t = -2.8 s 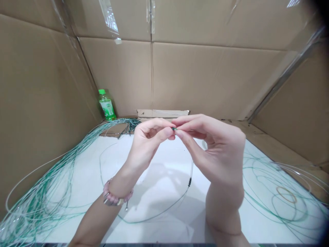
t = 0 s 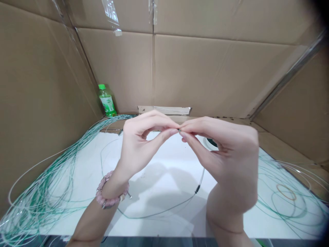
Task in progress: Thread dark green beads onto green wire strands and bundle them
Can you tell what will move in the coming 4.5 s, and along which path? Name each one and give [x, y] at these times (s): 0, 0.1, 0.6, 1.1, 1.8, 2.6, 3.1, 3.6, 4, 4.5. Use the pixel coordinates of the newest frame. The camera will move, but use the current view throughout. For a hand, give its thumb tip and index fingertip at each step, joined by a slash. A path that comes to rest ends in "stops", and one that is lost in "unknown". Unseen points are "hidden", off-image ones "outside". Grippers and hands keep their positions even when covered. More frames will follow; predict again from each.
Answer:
green wire strand: [163, 211] [164, 212] [162, 211] [160, 210] [156, 212] [158, 213] [158, 211] [154, 213] [155, 215] [157, 211]
dark green bead: [178, 130] [179, 131] [179, 131] [178, 130] [172, 127] [172, 125] [173, 124] [171, 122] [170, 120] [169, 121]
left hand: [178, 130]/[184, 129] [179, 131]/[186, 130] [177, 132]/[183, 132] [179, 133]/[182, 129] [171, 129]/[174, 127] [173, 126]/[173, 123] [173, 126]/[174, 123] [170, 122]/[171, 121] [170, 120]/[171, 117] [170, 122]/[171, 120]
right hand: [187, 132]/[183, 141] [189, 132]/[182, 141] [187, 133]/[183, 140] [183, 132]/[183, 140] [175, 134]/[176, 136] [182, 130]/[177, 132] [180, 129]/[176, 131] [175, 126]/[172, 131] [175, 125]/[172, 127] [182, 124]/[177, 128]

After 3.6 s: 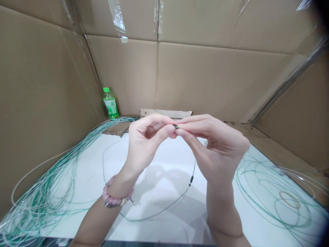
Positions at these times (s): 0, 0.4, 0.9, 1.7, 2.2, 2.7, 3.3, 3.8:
green wire strand: [161, 213] [162, 215] [163, 211] [164, 213] [161, 213] [162, 216] [166, 220] [161, 217]
left hand: [175, 126]/[176, 125] [175, 124]/[176, 121] [174, 126]/[175, 124] [175, 130]/[179, 127] [175, 128]/[175, 125] [176, 126]/[176, 127] [182, 130]/[181, 133] [175, 120]/[171, 126]
right hand: [180, 130]/[177, 134] [179, 129]/[178, 131] [186, 128]/[182, 132] [184, 129]/[181, 137] [181, 130]/[182, 131] [181, 129]/[182, 119] [184, 134]/[184, 114] [186, 136]/[181, 123]

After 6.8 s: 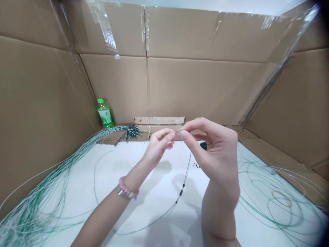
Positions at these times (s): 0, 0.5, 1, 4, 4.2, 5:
green wire strand: [153, 223] [138, 218] [137, 217] [185, 205] [174, 217] [142, 219]
dark green bead: [184, 185] [171, 186] [169, 185] [204, 181] [198, 185] [172, 185]
dark green bead: hidden [161, 139] [159, 138] hidden [176, 120] [163, 138]
left hand: [173, 130]/[174, 136] [160, 136]/[160, 144] [157, 134]/[161, 140] unknown
right hand: [181, 135]/[181, 137] [165, 145]/[162, 148] [165, 144]/[161, 149] [208, 134]/[210, 138] [196, 134]/[196, 136] [168, 147]/[163, 145]

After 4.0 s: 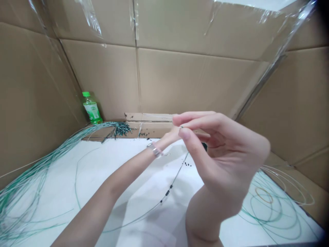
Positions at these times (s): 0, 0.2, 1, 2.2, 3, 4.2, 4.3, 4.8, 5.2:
green wire strand: [140, 219] [126, 232] [88, 235] [88, 232] [81, 246] [75, 243] [76, 244] outside outside
dark green bead: [171, 187] [165, 190] [135, 191] [134, 186] [126, 212] [123, 204] [123, 207] [120, 204] [118, 211]
dark green bead: hidden [156, 115] [135, 134] [132, 132] [128, 131] [131, 132] [131, 134] [126, 130] [128, 133]
right hand: [184, 131]/[182, 135] [173, 130]/[168, 133] [142, 145]/[129, 143] [140, 139]/[135, 145] [137, 142]/[130, 146] [138, 139]/[123, 139] [137, 140]/[124, 140] [131, 133]/[126, 133] [131, 133]/[129, 135]

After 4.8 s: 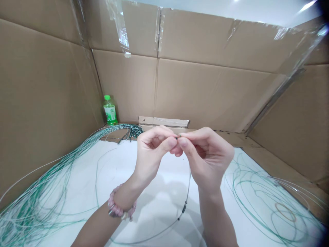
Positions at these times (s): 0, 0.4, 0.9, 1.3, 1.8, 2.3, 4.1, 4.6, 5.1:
green wire strand: [157, 234] [159, 236] [168, 224] [160, 229] [152, 224] [153, 222] [175, 222] [205, 213] [180, 218]
dark green bead: [186, 202] [188, 208] [188, 202] [186, 202] [180, 192] [181, 193] [199, 194] [224, 192] [207, 189]
dark green bead: [177, 138] [177, 140] [175, 140] [173, 138] [170, 135] [172, 136] [201, 181] [226, 183] [211, 179]
left hand: [176, 137]/[179, 140] [175, 141]/[181, 140] [176, 142]/[177, 141] [175, 142]/[177, 137] [172, 138]/[171, 137] [172, 138]/[173, 138] [197, 136]/[193, 138] unknown
right hand: [179, 140]/[181, 141] [182, 140]/[183, 143] [176, 141]/[179, 143] [176, 138]/[179, 142] [177, 139]/[176, 142] [177, 143]/[172, 144] [193, 137]/[196, 138] [211, 137]/[218, 143] [197, 132]/[199, 135]

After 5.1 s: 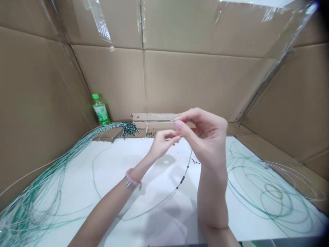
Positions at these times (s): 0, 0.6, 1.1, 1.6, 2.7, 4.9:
green wire strand: [155, 207] [131, 218] [131, 218] [131, 217] [125, 221] [161, 225]
dark green bead: [184, 177] [163, 184] [164, 186] [163, 188] [157, 190] [186, 196]
dark green bead: hidden [151, 131] [151, 130] [153, 130] [146, 129] [192, 164]
left hand: [185, 135]/[180, 138] [150, 131]/[149, 128] [151, 130]/[150, 126] [153, 131]/[152, 127] [146, 129]/[149, 130] unknown
right hand: [176, 122]/[176, 125] [157, 139]/[155, 137] [158, 139]/[154, 139] [157, 138]/[149, 137] [156, 133]/[153, 136] [181, 131]/[182, 134]

